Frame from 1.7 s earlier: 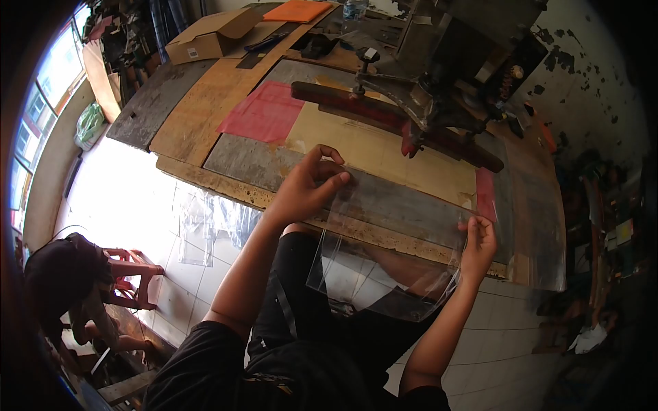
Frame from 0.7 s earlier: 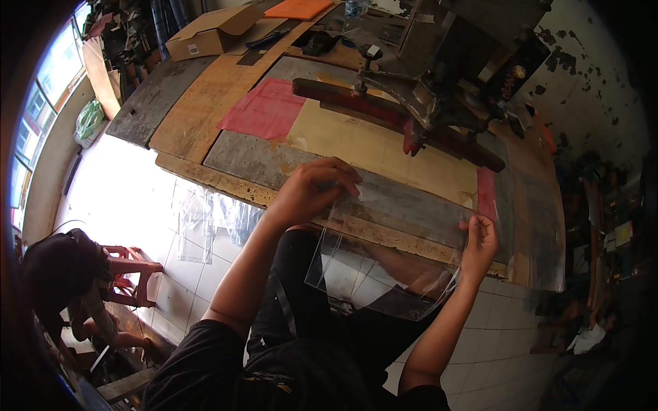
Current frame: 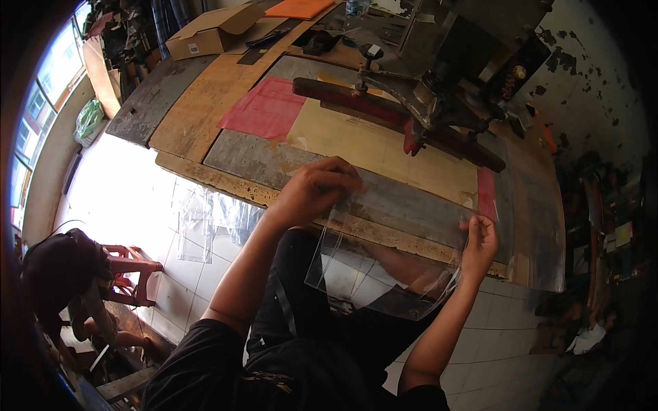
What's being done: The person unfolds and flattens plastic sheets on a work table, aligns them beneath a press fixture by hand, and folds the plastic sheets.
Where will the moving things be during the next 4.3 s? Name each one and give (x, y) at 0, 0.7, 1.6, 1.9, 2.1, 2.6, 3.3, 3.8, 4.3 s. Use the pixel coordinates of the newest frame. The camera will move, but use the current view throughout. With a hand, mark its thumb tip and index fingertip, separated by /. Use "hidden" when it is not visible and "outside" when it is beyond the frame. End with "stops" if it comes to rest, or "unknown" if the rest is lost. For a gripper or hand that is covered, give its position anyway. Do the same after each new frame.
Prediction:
clear plastic bag: (389, 245) (389, 245) (418, 302) (423, 319) (426, 325) (436, 320) (439, 314) (438, 312) (429, 298)
left hand: (349, 191)/(359, 192) (349, 191)/(352, 192) (353, 197)/(352, 207) (357, 234)/(355, 240) (360, 246)/(360, 247) (380, 296)/(393, 219) (365, 285)/(421, 181) (353, 275)/(408, 174) (381, 222)/(395, 197)

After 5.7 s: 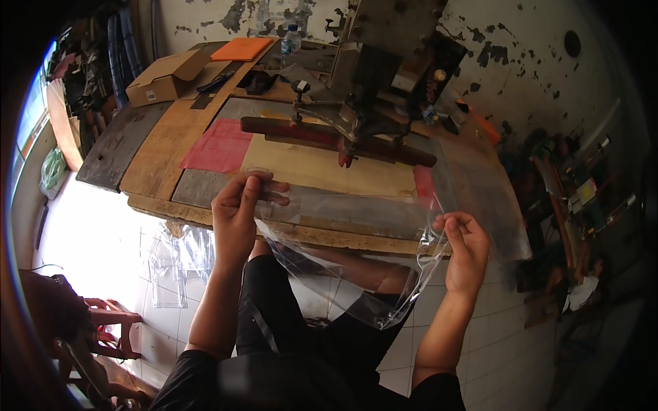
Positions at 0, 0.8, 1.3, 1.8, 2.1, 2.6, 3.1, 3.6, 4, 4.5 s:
clear plastic bag: (344, 245) (337, 249) (333, 243) (339, 243) (339, 242) (335, 223) (336, 221) (343, 219) stops
left hand: (253, 177)/(269, 177) (268, 228)/(273, 226) (271, 231)/(270, 236) (268, 199)/(269, 200) (269, 189)/(272, 192) (285, 158)/(277, 160) (284, 161)/(281, 160) (286, 159)/(287, 155) stops
right hand: (450, 218)/(444, 217) (402, 244)/(404, 240) (403, 244)/(402, 240) (425, 215)/(424, 217) (424, 209)/(422, 212) (390, 177)/(395, 179) (390, 174)/(391, 173) (397, 177)/(392, 171) stops

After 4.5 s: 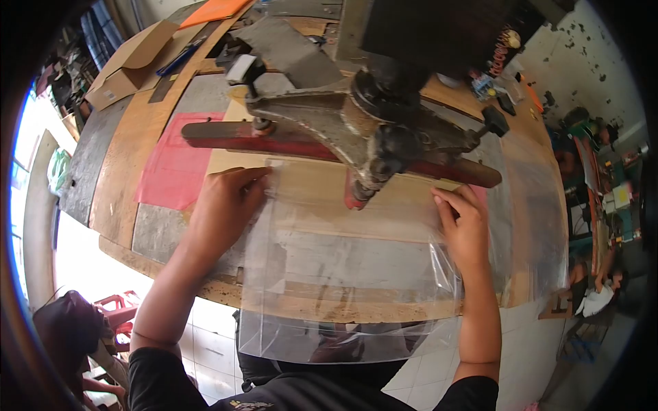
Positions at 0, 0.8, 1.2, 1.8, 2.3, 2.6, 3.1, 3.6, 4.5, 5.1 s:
clear plastic bag: (351, 259) (344, 262) (344, 260) (347, 259) (349, 256) (353, 273) stops
left hand: (259, 184)/(262, 171) (255, 188)/(263, 172) (257, 187)/(263, 174) (255, 187)/(264, 171) (255, 188)/(262, 175) (227, 238)/(229, 219) (205, 299)/(176, 286) (210, 295)/(176, 286) (216, 284)/(177, 280) (215, 282)/(176, 282)
right hand: (438, 200)/(434, 190) (439, 198)/(436, 187) (439, 199)/(437, 189) (439, 201)/(436, 190) (442, 206)/(440, 193) (515, 337)/(505, 329) unknown

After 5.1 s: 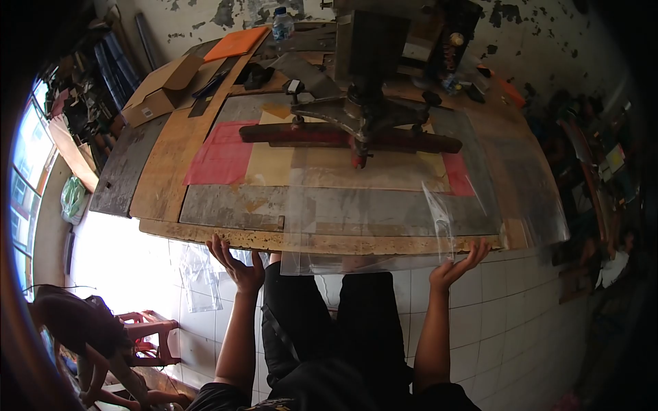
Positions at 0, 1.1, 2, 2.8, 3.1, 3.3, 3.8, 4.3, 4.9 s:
clear plastic bag: (368, 210) (368, 210) (368, 210) (368, 210) (368, 210) (368, 210) (368, 210) (366, 199) (355, 208)
left hand: (253, 248)/(221, 241) (254, 248)/(222, 240) (255, 248)/(222, 239) (251, 251)/(220, 241) (248, 258)/(222, 241) (245, 264)/(221, 242) (246, 261)/(224, 241) (244, 264)/(225, 242) (246, 215)/(244, 200)
right hand: (453, 256)/(474, 241) (454, 256)/(473, 241) (454, 256)/(474, 241) (454, 256)/(475, 241) (454, 257)/(476, 243) (456, 256)/(476, 242) (472, 255)/(481, 240) (453, 178)/(445, 182) (440, 186)/(437, 172)

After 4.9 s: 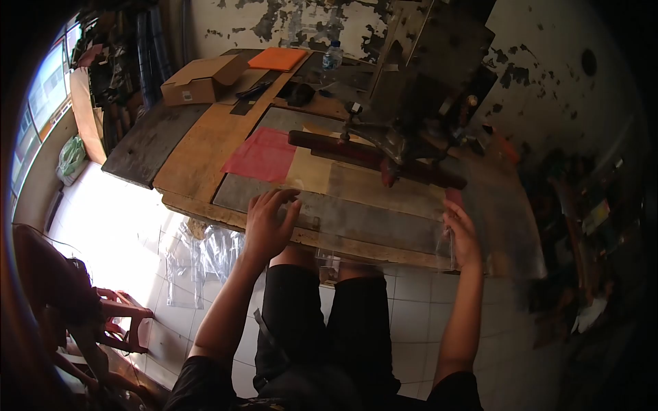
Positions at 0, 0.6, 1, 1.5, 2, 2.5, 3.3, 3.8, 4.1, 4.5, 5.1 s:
clear plastic bag: (387, 216) (379, 236) (372, 237) (379, 239) (374, 244) (375, 259) (363, 276) (361, 284) (366, 283) (384, 273) (385, 300)
left hand: (296, 206)/(295, 194) (321, 222)/(315, 212) (316, 223)/(314, 211) (317, 215)/(315, 203) (313, 217)/(315, 205) (313, 248)/(297, 204) (289, 253)/(296, 254) (291, 250)/(299, 251) (296, 251)/(298, 239) (353, 288)/(335, 226) (385, 299)/(384, 278)
right hand: (447, 212)/(444, 203) (438, 247)/(456, 217) (429, 241)/(449, 207) (429, 246)/(450, 213) (428, 240)/(443, 211) (450, 269)/(443, 253) (443, 262)/(435, 258) (438, 257)/(430, 256) (435, 256)/(442, 243) (426, 278)/(446, 251) (402, 300)/(408, 289)

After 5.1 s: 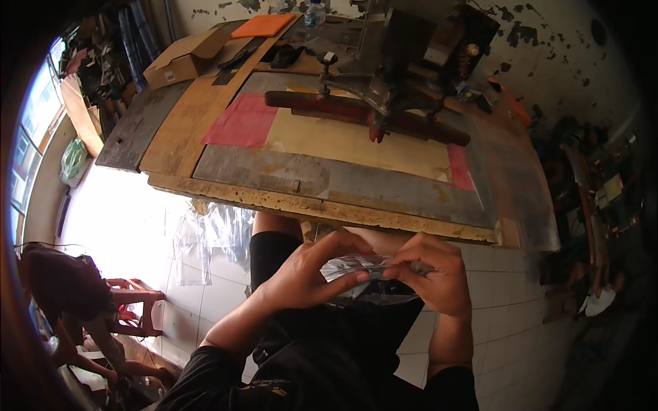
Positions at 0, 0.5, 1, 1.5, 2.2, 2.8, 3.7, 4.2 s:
clear plastic bag: (365, 275) (362, 262) (340, 226) (334, 220) (342, 232) (342, 230) (413, 270) (425, 277)
left hand: (364, 275)/(362, 249) (300, 216)/(312, 212) (242, 197)/(254, 187) (224, 202)/(233, 185) (238, 197)/(244, 179) (233, 196)/(238, 178) (353, 253)/(365, 235) (335, 242)/(362, 211)
right hand: (385, 275)/(392, 263) (430, 243)/(447, 230) (393, 292)/(385, 289) (420, 277)/(423, 265) (424, 269)/(414, 240) (432, 274)/(417, 240) (434, 267)/(404, 225) (469, 268)/(419, 240)

